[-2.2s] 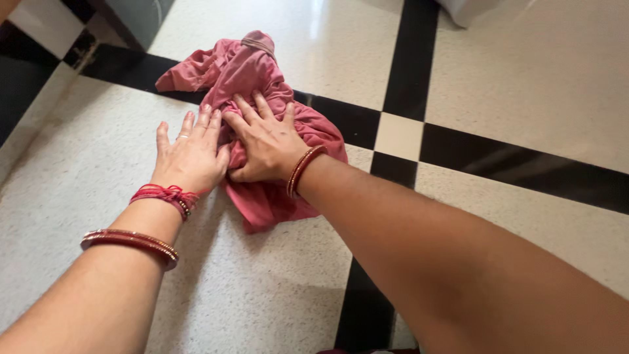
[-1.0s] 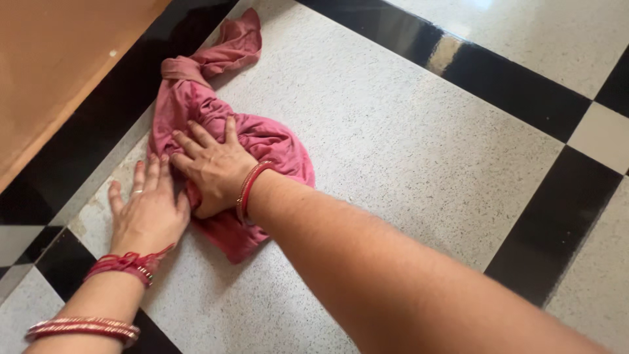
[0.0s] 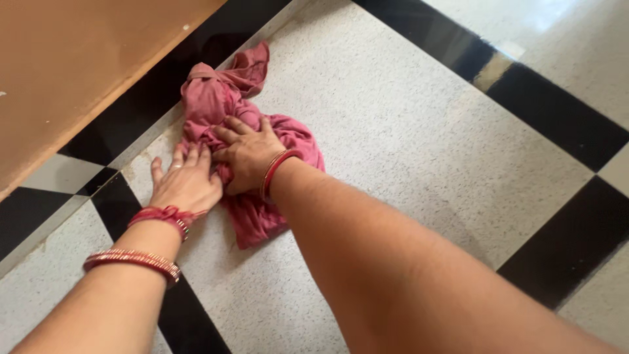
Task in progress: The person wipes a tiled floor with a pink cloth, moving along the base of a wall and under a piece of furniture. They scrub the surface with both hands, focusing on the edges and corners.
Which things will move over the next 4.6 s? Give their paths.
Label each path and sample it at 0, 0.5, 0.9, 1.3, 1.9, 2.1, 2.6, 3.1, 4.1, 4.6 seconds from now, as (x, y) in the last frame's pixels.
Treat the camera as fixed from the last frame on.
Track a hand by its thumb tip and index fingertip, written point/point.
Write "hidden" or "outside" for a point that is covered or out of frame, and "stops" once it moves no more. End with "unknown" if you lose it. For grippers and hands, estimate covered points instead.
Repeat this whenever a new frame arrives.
pink cloth: (246, 140) (278, 103) (279, 107) (283, 107) (290, 108) (295, 107) (311, 109) (309, 114) (252, 140) (246, 128)
left hand: (213, 176)/(201, 145) (247, 136)/(243, 105) (249, 137)/(245, 107) (254, 133)/(246, 101) (253, 148)/(245, 104) (258, 158)/(253, 106) (281, 156)/(277, 94) (274, 160)/(274, 106) (203, 137)/(203, 103) (187, 132)/(190, 115)
right hand: (231, 194)/(213, 151) (260, 155)/(249, 109) (261, 156)/(253, 113) (260, 155)/(252, 106) (260, 167)/(257, 116) (268, 177)/(258, 120) (293, 183)/(279, 127) (289, 188)/(274, 130) (215, 202)/(210, 130) (211, 194)/(190, 148)

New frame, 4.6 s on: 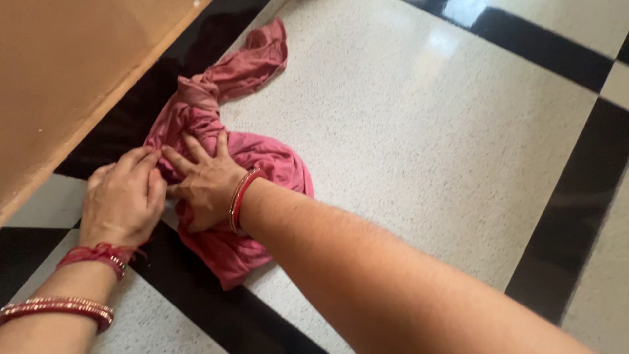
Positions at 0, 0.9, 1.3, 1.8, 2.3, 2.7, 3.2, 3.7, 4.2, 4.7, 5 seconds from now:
pink cloth: (221, 157) (277, 144) (322, 136) (315, 157) (261, 169) (230, 173) (244, 168) (319, 134) (384, 135) (309, 173) (264, 182)
left hand: (157, 173)/(157, 153) (257, 133)/(239, 117) (327, 128)/(302, 102) (293, 145)/(274, 143) (219, 165)/(208, 164) (182, 183)/(177, 176) (207, 165)/(197, 148) (316, 141)/(299, 116) (324, 154)/(310, 130) (214, 171)/(201, 154) (178, 183)/(164, 166)
right hand: (194, 236)/(161, 189) (245, 179)/(241, 124) (292, 169)/(295, 119) (277, 202)/(279, 144) (232, 234)/(226, 195) (207, 240)/(189, 193) (210, 216)/(204, 161) (291, 161)/(292, 120) (343, 171)/(360, 117) (272, 221)/(272, 173) (227, 236)/(225, 199)

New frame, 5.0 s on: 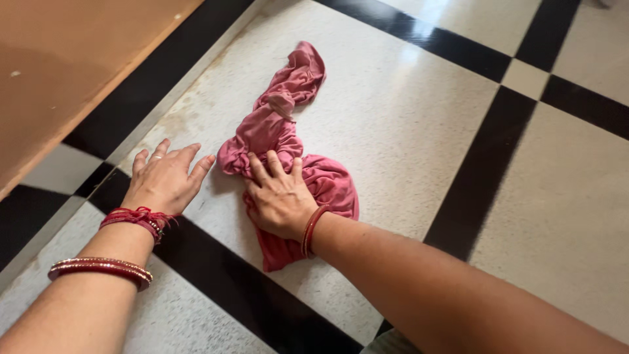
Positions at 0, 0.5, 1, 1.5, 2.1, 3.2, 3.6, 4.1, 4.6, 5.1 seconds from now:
pink cloth: (285, 162) (235, 176) (218, 183) (214, 171) (221, 152) (181, 202) (185, 206) (200, 173) (191, 189) (163, 228)
left hand: (211, 160)/(196, 147) (187, 168)/(173, 157) (170, 168)/(143, 174) (182, 173)/(163, 165) (171, 198)/(155, 180) (132, 195)/(124, 193) (141, 200)/(133, 186) (122, 240)/(115, 218) (98, 237)/(90, 220) (97, 244)/(83, 229)
right hand: (252, 207)/(250, 177) (206, 235)/(197, 215) (198, 240)/(164, 227) (191, 204)/(172, 175) (196, 178)/(183, 157) (160, 265)/(141, 240) (157, 254)/(136, 213) (160, 209)/(164, 166) (154, 245)/(143, 202) (150, 310)/(129, 276)

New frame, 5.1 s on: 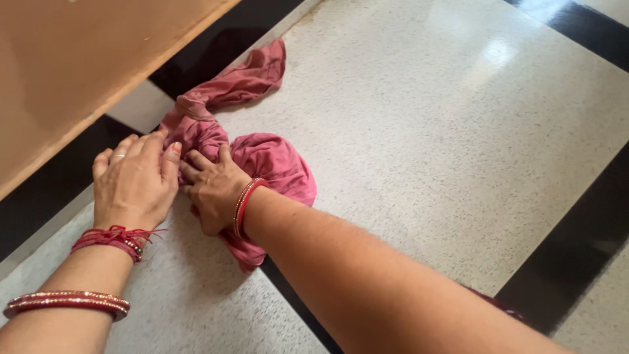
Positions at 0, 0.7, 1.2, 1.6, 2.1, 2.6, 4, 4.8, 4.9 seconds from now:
pink cloth: (228, 149) (232, 130) (234, 131) (247, 113) (248, 115) (245, 124) (166, 171) (243, 148) (250, 141)
left hand: (176, 146)/(161, 133) (145, 182)/(128, 167) (147, 168)/(138, 155) (129, 162)/(119, 145) (131, 168)/(119, 153) (187, 135)/(177, 120) (115, 198)/(102, 185) (199, 168)/(189, 149) (198, 169)/(188, 150)
right hand: (210, 221)/(192, 188) (210, 180)/(195, 155) (206, 186)/(192, 158) (215, 157)/(212, 129) (207, 159)/(207, 130) (211, 174)/(211, 150) (148, 229)/(125, 204) (226, 190)/(210, 161) (230, 181)/(217, 151)

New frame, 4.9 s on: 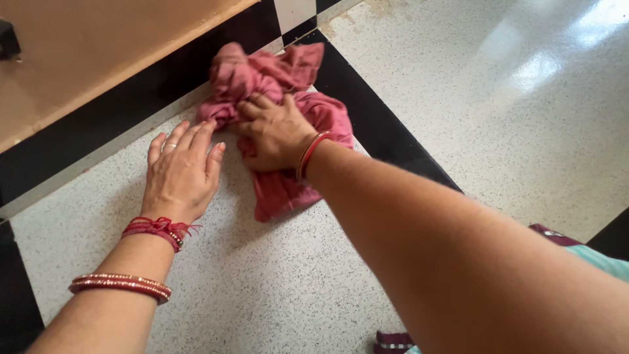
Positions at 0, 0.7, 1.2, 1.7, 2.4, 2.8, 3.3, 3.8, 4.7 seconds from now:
pink cloth: (277, 123) (305, 131) (238, 144) (177, 171) (156, 233) (133, 275) (141, 227) (222, 193) (221, 191)
left hand: (220, 146)/(211, 123) (174, 165)/(164, 145) (142, 188)/(123, 164) (112, 225)/(93, 201) (66, 240)/(52, 235) (53, 201)/(40, 193) (20, 184)/(6, 176) (96, 179)/(76, 166) (142, 186)/(118, 177)
right hand: (250, 163)/(241, 129) (271, 146)/(278, 118) (189, 179)/(198, 144) (130, 216)/(127, 201) (121, 310)/(108, 294) (80, 298)/(72, 279) (137, 179)/(114, 166) (239, 147)/(232, 138) (194, 205)/(203, 136)

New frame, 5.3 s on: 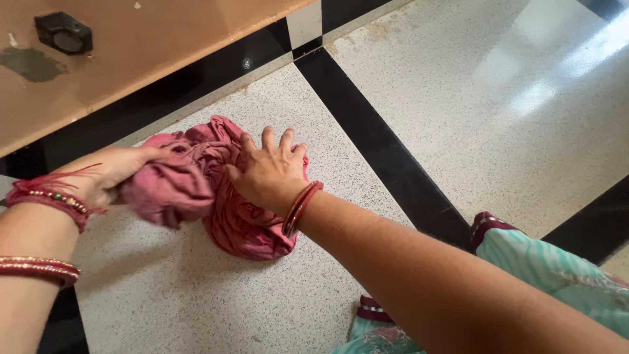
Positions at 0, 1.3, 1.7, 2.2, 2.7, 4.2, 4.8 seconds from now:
pink cloth: (218, 183) (213, 141) (200, 155) (180, 210) (203, 182) (315, 157) (266, 188)
left hand: (172, 155)/(172, 172) (146, 137)/(143, 139) (123, 138)/(121, 141) (85, 172)/(76, 189) (154, 151)/(142, 152) (209, 154)/(196, 134) (187, 176)/(172, 158)
right hand: (226, 170)/(246, 132) (190, 173)/(174, 128) (176, 189)/(161, 159) (164, 264)/(136, 235) (183, 214)/(157, 175) (282, 183)/(287, 139) (235, 226)/(227, 188)

